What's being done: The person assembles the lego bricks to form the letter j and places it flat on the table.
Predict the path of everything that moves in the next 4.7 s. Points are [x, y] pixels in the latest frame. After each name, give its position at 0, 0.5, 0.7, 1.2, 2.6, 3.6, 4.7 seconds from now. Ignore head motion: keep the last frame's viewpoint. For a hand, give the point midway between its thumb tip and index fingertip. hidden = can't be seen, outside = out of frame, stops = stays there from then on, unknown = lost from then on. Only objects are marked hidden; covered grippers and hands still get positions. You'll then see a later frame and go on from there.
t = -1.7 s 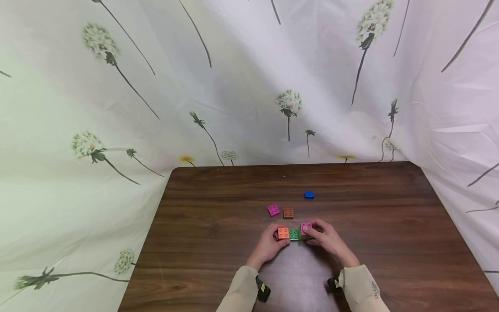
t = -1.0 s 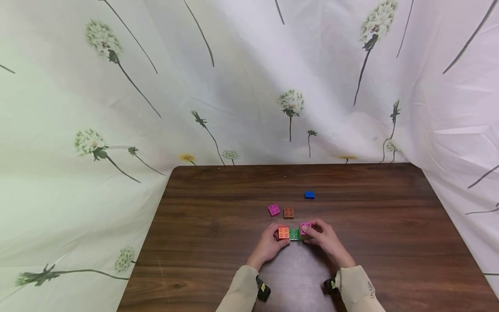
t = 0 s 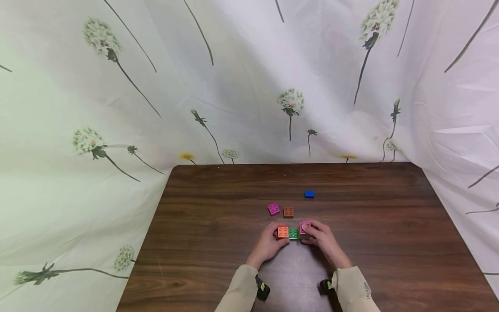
right hand: [292, 224] [291, 224] [291, 224] [291, 226] [287, 212] [282, 211] [289, 209]

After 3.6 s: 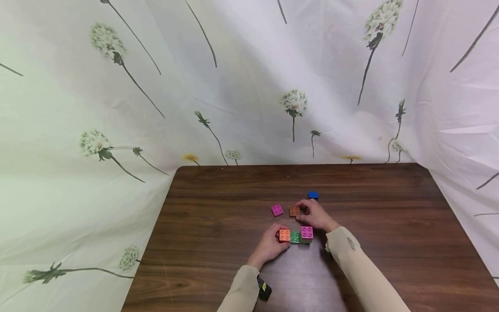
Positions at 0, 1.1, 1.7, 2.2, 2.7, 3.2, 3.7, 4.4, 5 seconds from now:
brown square lego brick: [294, 211] [300, 210] [307, 212] [310, 217] [309, 224] [307, 226] stops
right hand: [286, 212] [292, 210] [299, 213] [301, 219] [299, 225] [296, 228] [297, 230] [295, 231] [294, 227]

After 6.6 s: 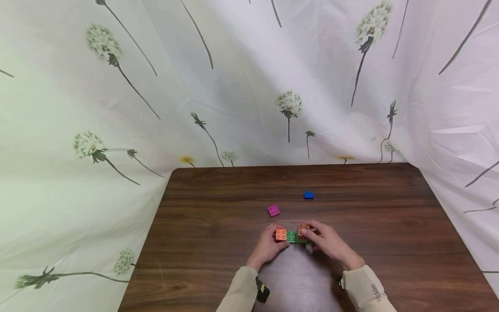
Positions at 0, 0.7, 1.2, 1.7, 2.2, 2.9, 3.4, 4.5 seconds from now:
left hand: [277, 236] [276, 237] [277, 237] [276, 236] [276, 235] [276, 235] [276, 235] [265, 210]

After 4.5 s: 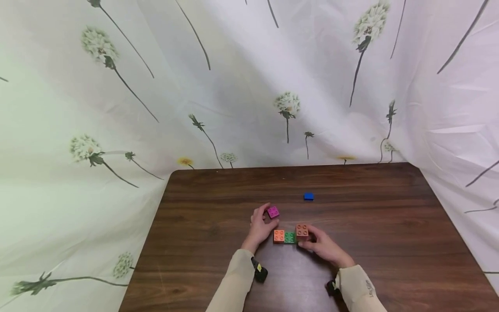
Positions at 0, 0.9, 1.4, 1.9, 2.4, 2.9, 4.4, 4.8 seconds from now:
magenta square lego brick: [273, 212] [271, 216] [269, 216] [281, 215] [297, 222] [294, 219] [302, 225] [302, 225]
left hand: [264, 211] [263, 217] [262, 216] [273, 215] [289, 222] [287, 220] [294, 226] [293, 226]

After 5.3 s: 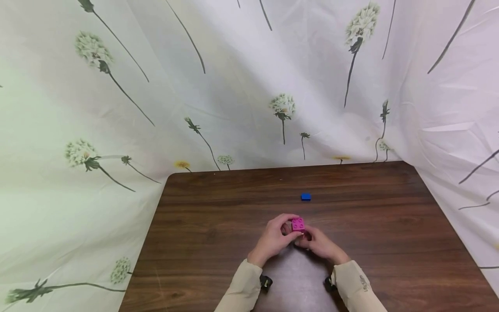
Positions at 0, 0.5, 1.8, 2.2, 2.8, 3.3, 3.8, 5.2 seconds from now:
left hand: [290, 225] [291, 227] [294, 228] [291, 224] [291, 225] [291, 226] [291, 225] [270, 237]

